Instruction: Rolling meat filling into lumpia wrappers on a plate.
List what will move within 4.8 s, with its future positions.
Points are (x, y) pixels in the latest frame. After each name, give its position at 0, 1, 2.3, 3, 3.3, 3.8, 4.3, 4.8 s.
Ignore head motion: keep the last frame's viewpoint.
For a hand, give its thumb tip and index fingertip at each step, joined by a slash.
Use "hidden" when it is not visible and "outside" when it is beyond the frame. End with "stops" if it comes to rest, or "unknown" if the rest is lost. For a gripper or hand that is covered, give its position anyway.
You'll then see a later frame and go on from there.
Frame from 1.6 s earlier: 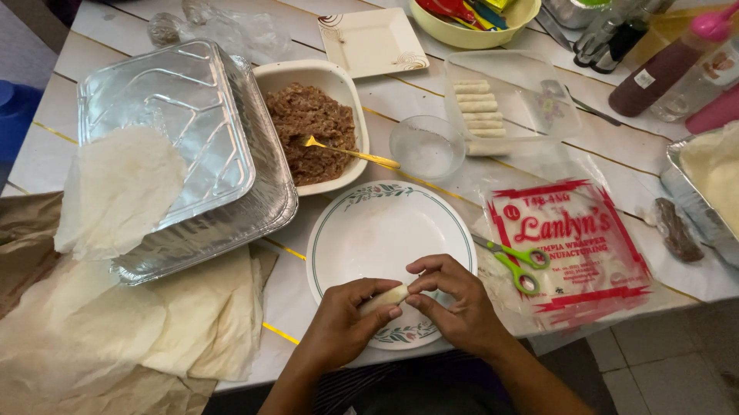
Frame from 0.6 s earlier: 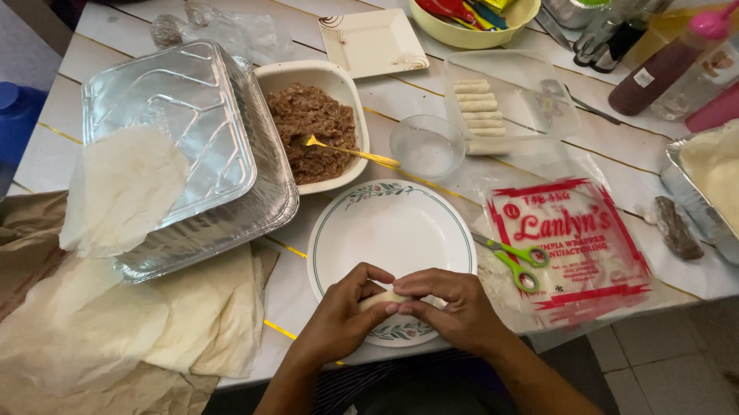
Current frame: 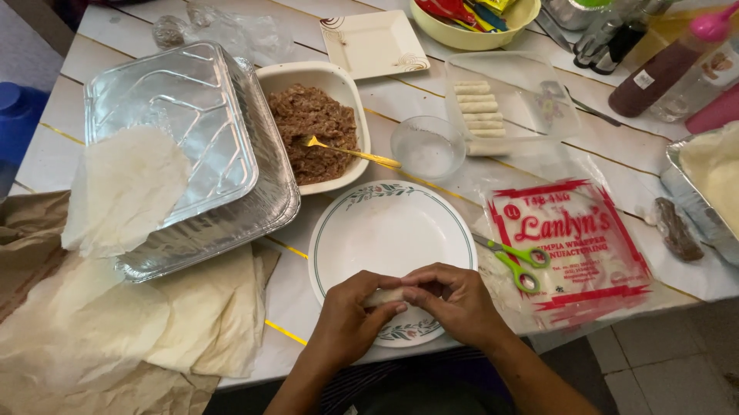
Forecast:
left hand: (402, 306)/(403, 281) (400, 304)/(403, 286) (390, 310)/(386, 285) (396, 324)/(390, 281) (392, 310)/(393, 287) (401, 311)/(404, 281) (409, 310)/(409, 281) (410, 311)/(407, 280)
right hand: (406, 294)/(402, 283) (406, 307)/(402, 280) (399, 314)/(397, 274) (397, 307)/(393, 292) (401, 314)/(396, 287) (405, 319)/(405, 277) (414, 309)/(414, 281) (419, 309)/(420, 296)

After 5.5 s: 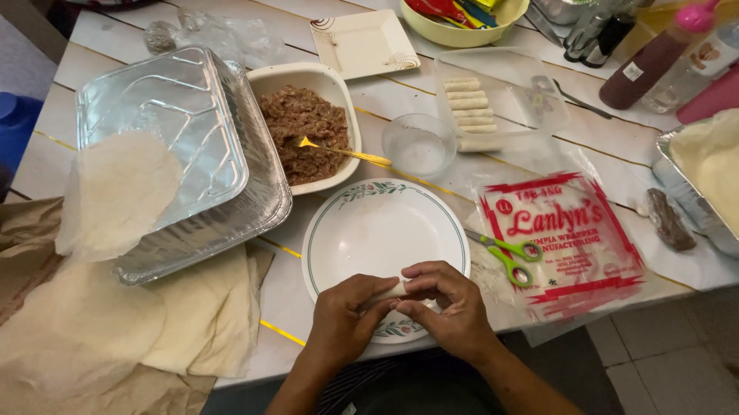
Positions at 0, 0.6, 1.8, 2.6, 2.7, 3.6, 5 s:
right hand: (400, 305)/(404, 290) (408, 285)/(401, 291) (411, 291)/(397, 280) (408, 311)/(404, 282) (403, 308)/(400, 283) (399, 295)/(396, 286) (390, 294)/(383, 277)

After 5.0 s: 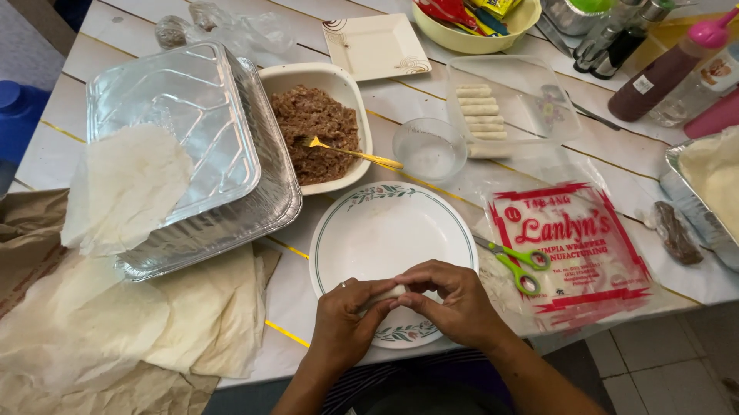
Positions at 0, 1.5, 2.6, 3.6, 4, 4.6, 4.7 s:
left hand: (397, 302)/(395, 282) (394, 304)/(386, 269) (396, 303)/(394, 289) (394, 306)/(388, 279) stops
right hand: (402, 298)/(395, 281) (396, 309)/(394, 270) (399, 310)/(396, 282) (399, 313)/(396, 284) (400, 311)/(396, 289) (397, 317)/(395, 276) (402, 319)/(402, 268)

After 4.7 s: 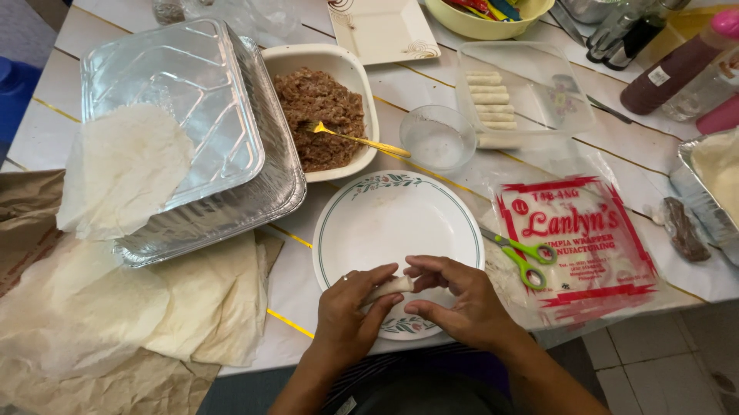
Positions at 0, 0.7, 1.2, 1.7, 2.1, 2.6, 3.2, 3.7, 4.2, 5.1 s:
rolled lumpia: (390, 287) (399, 289) (419, 288) (416, 258) (424, 261) (436, 232) (433, 239) (423, 240) (420, 241) (416, 242)
left hand: (399, 296)/(393, 267) (407, 297)/(405, 263) (429, 296)/(424, 280) (431, 258)/(427, 252) (439, 260)/(433, 255) (440, 219)/(429, 220) (439, 227)/(426, 228) (433, 228)/(421, 227) (433, 230)/(418, 228) (425, 230)/(407, 221)
right hand: (408, 311)/(409, 259) (417, 303)/(420, 278) (437, 293)/(433, 269) (498, 300)/(500, 260) (516, 299)/(518, 271) (468, 278)/(460, 262) (433, 270)/(446, 262) (439, 283)/(445, 255) (440, 273)/(443, 257) (438, 269)/(434, 257)

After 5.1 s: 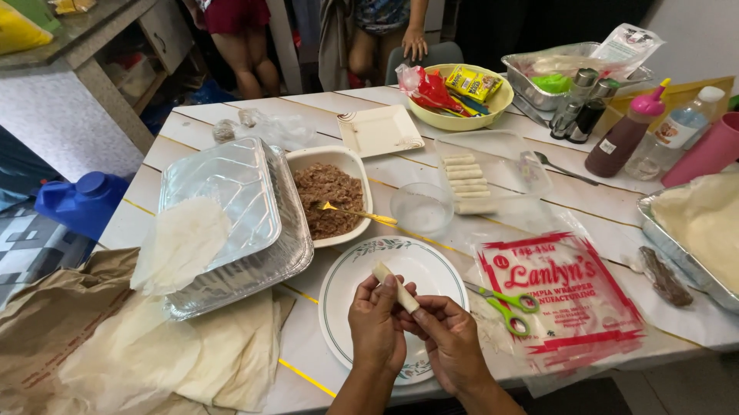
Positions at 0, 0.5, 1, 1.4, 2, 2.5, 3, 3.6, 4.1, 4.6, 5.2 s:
rolled lumpia: (396, 288) (393, 288) (388, 289) (389, 290) (386, 290) (396, 295) (396, 298) (408, 320) (409, 323) (404, 330) (393, 333)
left hand: (399, 275)/(387, 271) (393, 278)/(381, 275) (380, 279)/(377, 281) (383, 278)/(379, 281) (379, 279)/(373, 279) (392, 286)/(388, 283) (404, 306)/(400, 291) (417, 327)/(411, 308) (417, 330)/(412, 315) (415, 334)/(412, 320) (408, 343)/(406, 322)
right hand: (418, 312)/(415, 302) (409, 312)/(410, 302) (407, 318)/(406, 299) (406, 315)/(406, 303) (402, 330)/(408, 303) (406, 317)/(410, 304) (414, 326)/(416, 306) (419, 325)/(423, 314) (422, 336)/(432, 320) (423, 319)/(413, 320) (423, 328)/(410, 315)

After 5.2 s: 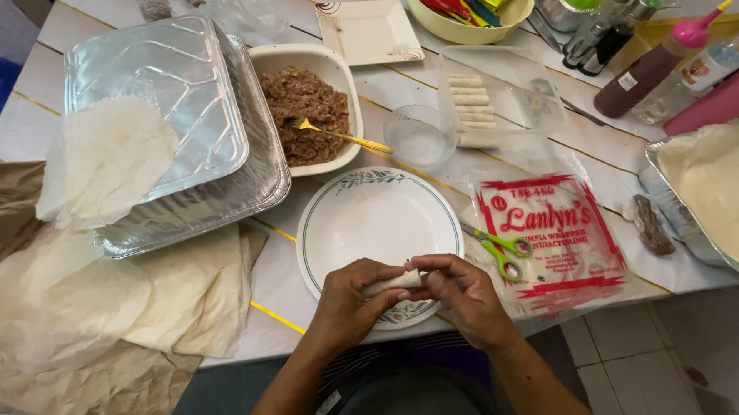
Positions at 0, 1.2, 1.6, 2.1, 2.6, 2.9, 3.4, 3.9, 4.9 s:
left hand: (407, 294)/(405, 271) (405, 300)/(406, 273) (400, 299)/(400, 270) (400, 300)/(397, 274) (391, 288)/(384, 261) (391, 286)/(384, 259) (390, 289)/(382, 259) (395, 291)/(385, 256) (408, 302)/(396, 263)
right hand: (430, 281)/(412, 264) (412, 306)/(409, 272) (408, 306)/(403, 275) (409, 302)/(401, 272) (414, 189)/(422, 151) (406, 177)/(421, 163) (420, 167)/(423, 159) (398, 302)/(387, 275) (405, 307)/(395, 279)

